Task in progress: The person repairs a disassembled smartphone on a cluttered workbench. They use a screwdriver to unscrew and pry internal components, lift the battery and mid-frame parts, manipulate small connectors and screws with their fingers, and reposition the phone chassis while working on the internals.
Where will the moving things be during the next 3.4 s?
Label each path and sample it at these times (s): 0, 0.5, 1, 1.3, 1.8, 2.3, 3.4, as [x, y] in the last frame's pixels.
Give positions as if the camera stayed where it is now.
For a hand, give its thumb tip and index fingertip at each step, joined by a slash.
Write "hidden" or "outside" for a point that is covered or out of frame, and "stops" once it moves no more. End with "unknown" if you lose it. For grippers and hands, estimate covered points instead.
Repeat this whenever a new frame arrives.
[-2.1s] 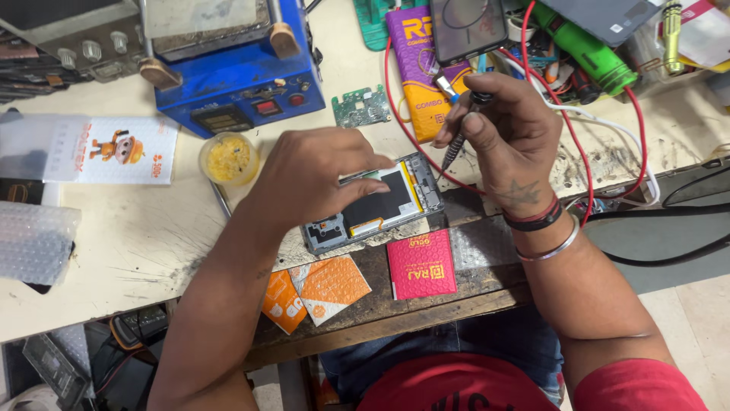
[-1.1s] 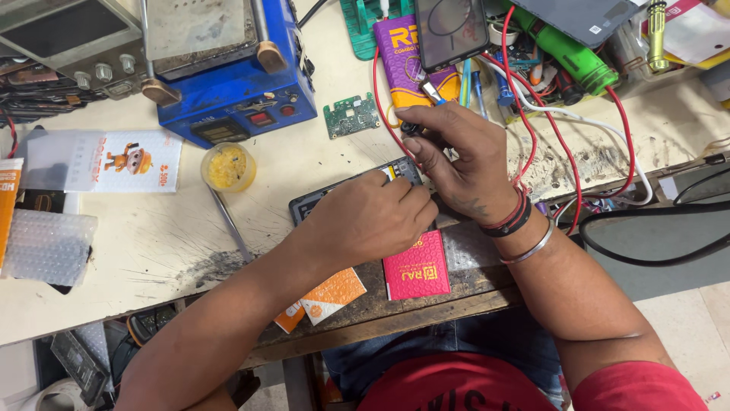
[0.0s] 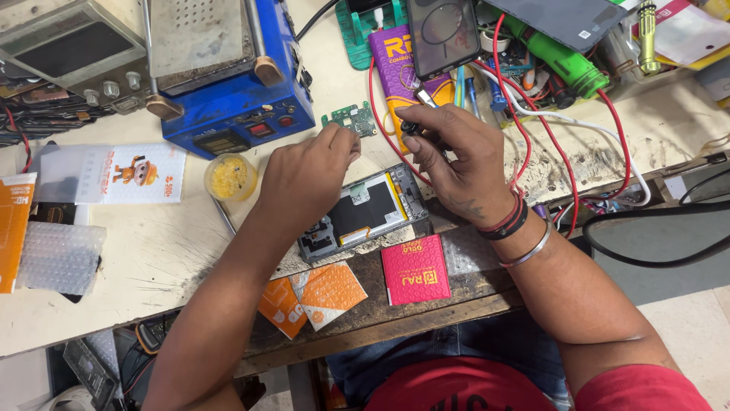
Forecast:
precision screwdriver: [412, 129] [407, 124] [418, 120] [419, 123] [425, 123] [427, 114] [418, 133]
left hand: [358, 154]/[349, 148] [339, 150]/[339, 146] [372, 169]/[369, 160] [403, 194]/[399, 184] [412, 191]/[412, 190] [397, 172]/[398, 164] [352, 175]/[344, 157]
right hand: [405, 137]/[404, 110] [400, 134]/[402, 107] [414, 127]/[412, 104] [416, 130]/[414, 106] [422, 129]/[421, 105] [423, 122]/[423, 97] [412, 139]/[418, 120]

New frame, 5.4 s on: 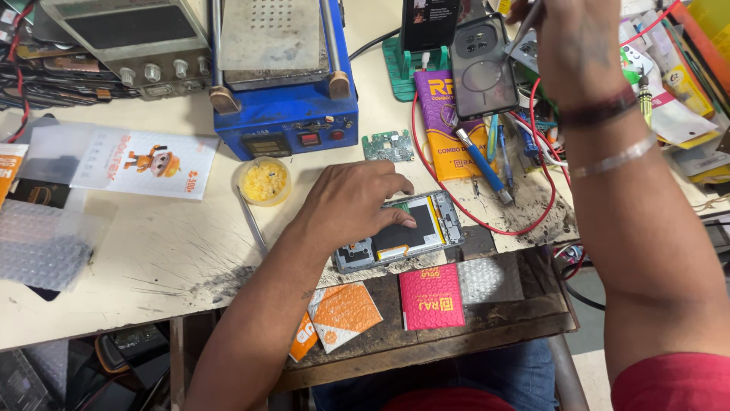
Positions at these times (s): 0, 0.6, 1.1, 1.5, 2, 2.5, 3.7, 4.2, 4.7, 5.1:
precision screwdriver: hidden hidden [528, 227] [479, 178] [436, 157] [413, 174] [384, 212] [378, 219] [390, 211] [400, 210]
opened smartphone chassis: [396, 231] [396, 231] [396, 231] [398, 234] [400, 233] [404, 232] [406, 235] [414, 236] [419, 238] [417, 245]
left hand: [412, 227]/[406, 191] [423, 227]/[418, 195] [412, 219]/[408, 190] [399, 249]/[380, 212] [394, 271]/[359, 212] [395, 270]/[354, 197] [391, 276]/[359, 217] [398, 280]/[369, 219] [403, 264]/[377, 205] [401, 264]/[381, 207]

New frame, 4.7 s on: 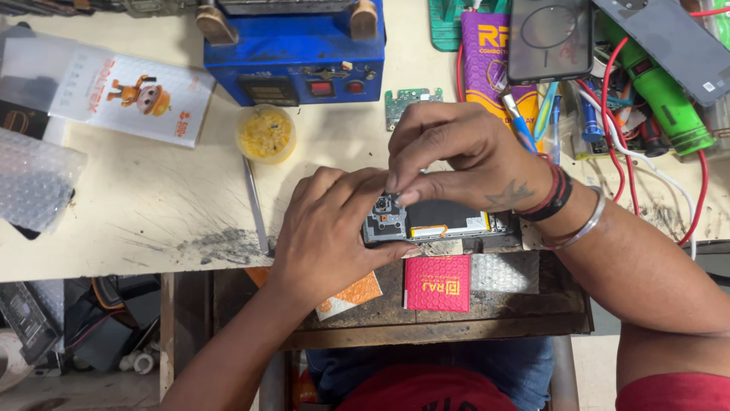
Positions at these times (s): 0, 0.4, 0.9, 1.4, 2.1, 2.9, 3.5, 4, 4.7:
precision screwdriver: [397, 196] [412, 198] [395, 187] [384, 204] [387, 197] [383, 212] [386, 193] [381, 212] [389, 185]
opened smartphone chassis: [431, 211] [440, 217] [425, 218] [420, 225] [415, 224] stops
left hand: [406, 257]/[384, 178] [405, 257]/[389, 183] [387, 257]/[373, 186] [382, 266]/[370, 193] [378, 267]/[365, 199] [379, 269]/[365, 199] [381, 271]/[368, 199] [377, 272]/[365, 199] [376, 273]/[362, 200]
right hand: [406, 201]/[393, 184] [414, 203]/[396, 185] [396, 197]/[374, 180] [396, 214]/[377, 195] [399, 204]/[379, 185] [394, 216]/[380, 197] [396, 207]/[376, 181] [398, 220]/[381, 199] [392, 182]/[368, 145]

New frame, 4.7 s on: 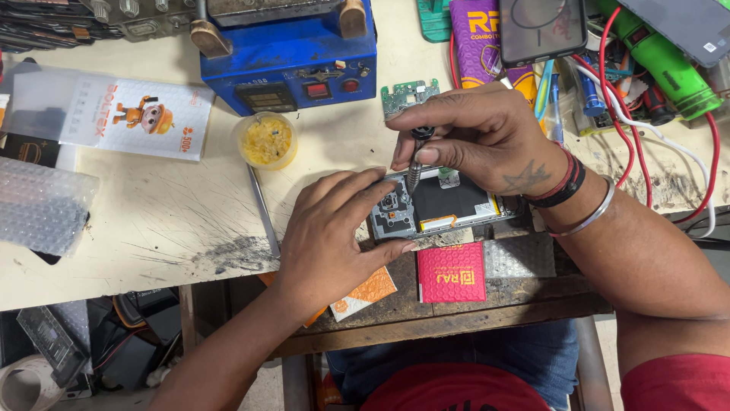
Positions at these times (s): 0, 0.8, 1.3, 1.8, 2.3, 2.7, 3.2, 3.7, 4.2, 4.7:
precision screwdriver: [416, 162] [415, 166] [426, 132] [422, 135] [418, 144] [421, 156] [437, 148] [460, 145] [461, 149] [443, 163]
opened smartphone chassis: [438, 203] [440, 201] [439, 198] [439, 198] [439, 198] [446, 196] [466, 200] [469, 200] [475, 198] [461, 199]
left hand: [407, 254]/[387, 184] [397, 226]/[387, 208] [387, 209]/[390, 196] [384, 206]/[389, 194] [384, 206]/[390, 194] [392, 203]/[396, 192] [403, 191]/[407, 175] [401, 163]/[411, 150] [412, 190]/[411, 164] [403, 202]/[402, 177]
right hand: [419, 159]/[393, 125] [429, 153]/[425, 135] [429, 123]/[423, 88] [420, 130]/[411, 99] [420, 143]/[404, 122] [424, 160]/[414, 140] [438, 152]/[417, 130] [453, 164]/[443, 134] [459, 163]/[441, 140] [442, 167]/[430, 149]

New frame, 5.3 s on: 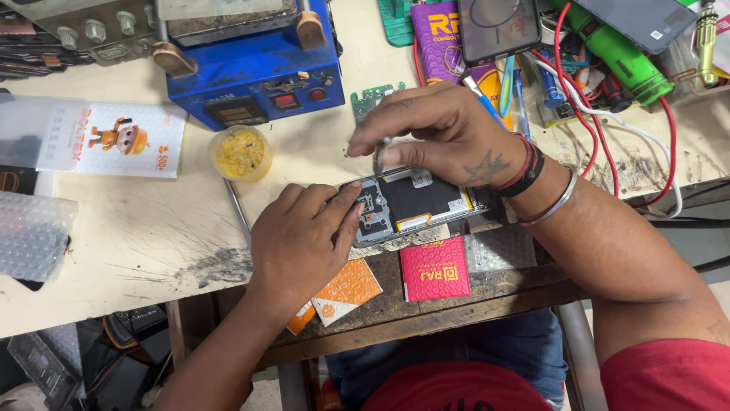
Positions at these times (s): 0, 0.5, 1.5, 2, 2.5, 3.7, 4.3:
precision screwdriver: [380, 155] [380, 163] [375, 148] [380, 156] [376, 161] [378, 136] [382, 164]
right hand: [384, 166]/[368, 150] [384, 175]/[374, 158] [382, 155]/[357, 130] [381, 167]/[364, 143] [375, 165]/[358, 139] [381, 132]/[357, 87] [377, 160]/[360, 125]

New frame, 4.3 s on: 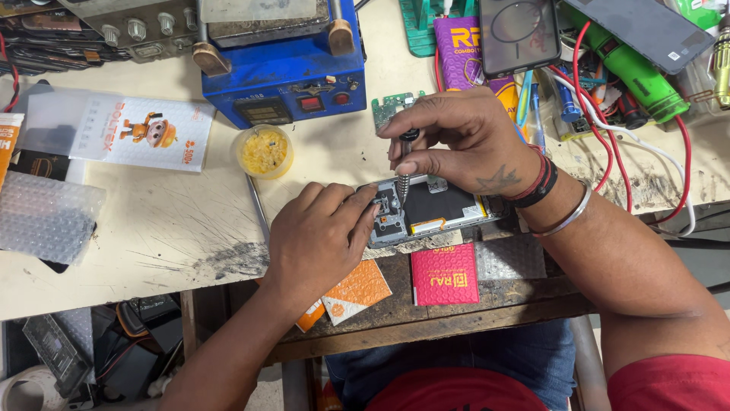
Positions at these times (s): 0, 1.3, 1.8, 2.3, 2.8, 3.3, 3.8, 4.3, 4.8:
precision screwdriver: [405, 169] [403, 179] [402, 181] [399, 195] hidden hidden hidden [401, 180] [403, 172]
right hand: [400, 165]/[387, 131] [403, 176]/[392, 160] [410, 183]/[393, 161] [410, 200]/[396, 183] [426, 199]/[408, 206] [410, 213]/[393, 197] [408, 199]/[389, 175] [407, 183]/[395, 165] [404, 180]/[395, 157]

